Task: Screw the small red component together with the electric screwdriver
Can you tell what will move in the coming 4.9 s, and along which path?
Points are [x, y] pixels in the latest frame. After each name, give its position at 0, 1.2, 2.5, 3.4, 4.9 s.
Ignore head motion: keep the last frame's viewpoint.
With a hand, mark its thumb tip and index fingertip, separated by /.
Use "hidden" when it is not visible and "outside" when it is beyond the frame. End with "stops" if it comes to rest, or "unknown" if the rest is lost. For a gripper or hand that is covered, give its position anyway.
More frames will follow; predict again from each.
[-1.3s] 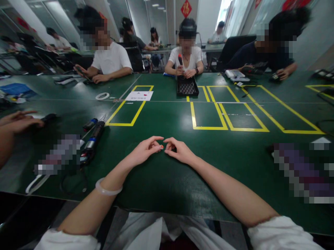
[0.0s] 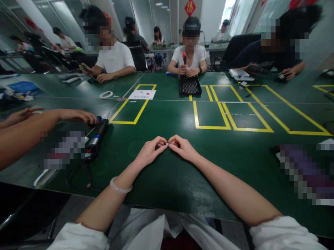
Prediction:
left hand: [168, 147]/[168, 144] [168, 148]/[167, 143] [165, 146]/[167, 149] stops

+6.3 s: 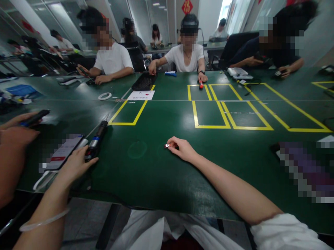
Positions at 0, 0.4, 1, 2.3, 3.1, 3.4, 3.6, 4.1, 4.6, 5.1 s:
black electric screwdriver: [96, 140] [110, 138] [166, 133] [166, 132] [167, 132] [167, 131] [166, 132] [162, 133] stops
small red component: [169, 146] [168, 146] [170, 143] [167, 146] [167, 146] [166, 146] [165, 146] [162, 145] [162, 145] [158, 149]
left hand: [98, 158]/[93, 150] [116, 152]/[109, 145] [165, 151]/[163, 136] [167, 148]/[163, 137] [167, 148]/[163, 135] [166, 148]/[163, 136] [166, 148]/[163, 136] [163, 147]/[161, 134] [163, 148]/[161, 134] [160, 151]/[158, 136]

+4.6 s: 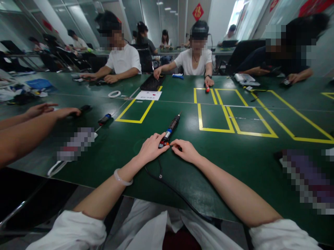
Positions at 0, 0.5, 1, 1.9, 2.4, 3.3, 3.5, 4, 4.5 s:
black electric screwdriver: [170, 131] [168, 132] [136, 132] [117, 131] stops
small red component: [167, 144] [163, 146] [133, 145] [115, 145] [115, 144] [143, 139] [158, 140] [172, 139] [173, 140]
left hand: [168, 146]/[166, 133] [165, 149]/[163, 135] [135, 146]/[130, 135] [117, 144]/[110, 135] [117, 145]/[113, 143] [142, 134]/[144, 135] [160, 134]/[160, 134] [172, 139]/[170, 136] [171, 138]/[172, 137]
right hand: [173, 149]/[171, 147] [174, 148]/[171, 144] [174, 147]/[171, 144] [174, 147]/[171, 146] [174, 147]/[171, 146] [174, 148]/[171, 146] [175, 147]/[172, 144] [175, 143]/[172, 137] [175, 143]/[173, 140]

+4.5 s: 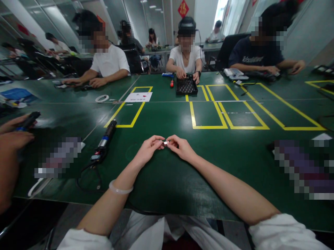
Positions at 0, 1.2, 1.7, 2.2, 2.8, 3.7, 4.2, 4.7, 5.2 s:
black electric screwdriver: [104, 141] [104, 141] [105, 140] [119, 137] [160, 137] [163, 137] [160, 136] [124, 138] [95, 138]
small red component: [165, 143] [167, 144] [167, 146] [165, 146] [170, 148] [168, 149] [163, 150] [124, 150] [96, 150]
left hand: [163, 141]/[165, 140] [163, 147]/[164, 141] [106, 156]/[102, 146] [125, 152]/[118, 141] [166, 154]/[165, 140] [169, 154]/[166, 139] [165, 152]/[163, 138] [126, 151]/[121, 140] [98, 151]/[91, 142]
right hand: [168, 146]/[166, 143] [169, 147]/[168, 144] [168, 148]/[168, 146] [166, 148]/[167, 145] [172, 151]/[172, 148] [173, 149]/[171, 151] stops

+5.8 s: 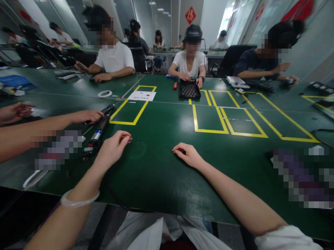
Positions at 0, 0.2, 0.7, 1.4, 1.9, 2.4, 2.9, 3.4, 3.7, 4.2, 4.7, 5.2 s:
black electric screwdriver: [97, 134] [97, 134] [97, 134] [97, 134] [97, 134] [97, 134] [97, 134] [100, 134] [101, 133] [134, 133] [176, 138] [176, 138]
small red component: [129, 140] [159, 142] [174, 149] stops
left hand: [129, 138]/[130, 136] [159, 143]/[162, 140] [172, 147]/[175, 147] [174, 152]/[174, 149] [174, 152]/[173, 149] [174, 153]/[173, 150] [168, 144]/[167, 142] [105, 145]/[96, 136] [104, 148]/[97, 139] [137, 149]/[132, 137] [171, 156]/[173, 140] [172, 156]/[175, 141]

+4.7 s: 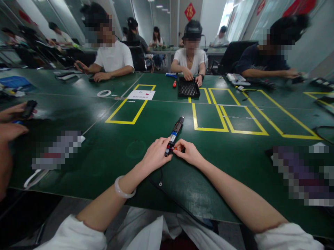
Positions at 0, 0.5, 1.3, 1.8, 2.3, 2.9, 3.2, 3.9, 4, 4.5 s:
black electric screwdriver: [174, 136] [174, 137] [164, 135] [117, 132] [103, 131] stops
small red component: [175, 149] [173, 149] [160, 149] [116, 145] [99, 143] [168, 145] [172, 148] stops
left hand: [170, 154]/[172, 139] [171, 155]/[173, 139] [162, 152]/[161, 137] [118, 146]/[112, 136] [103, 143]/[98, 144] [169, 146]/[172, 139] [172, 145]/[175, 143] [175, 151]/[173, 147] stops

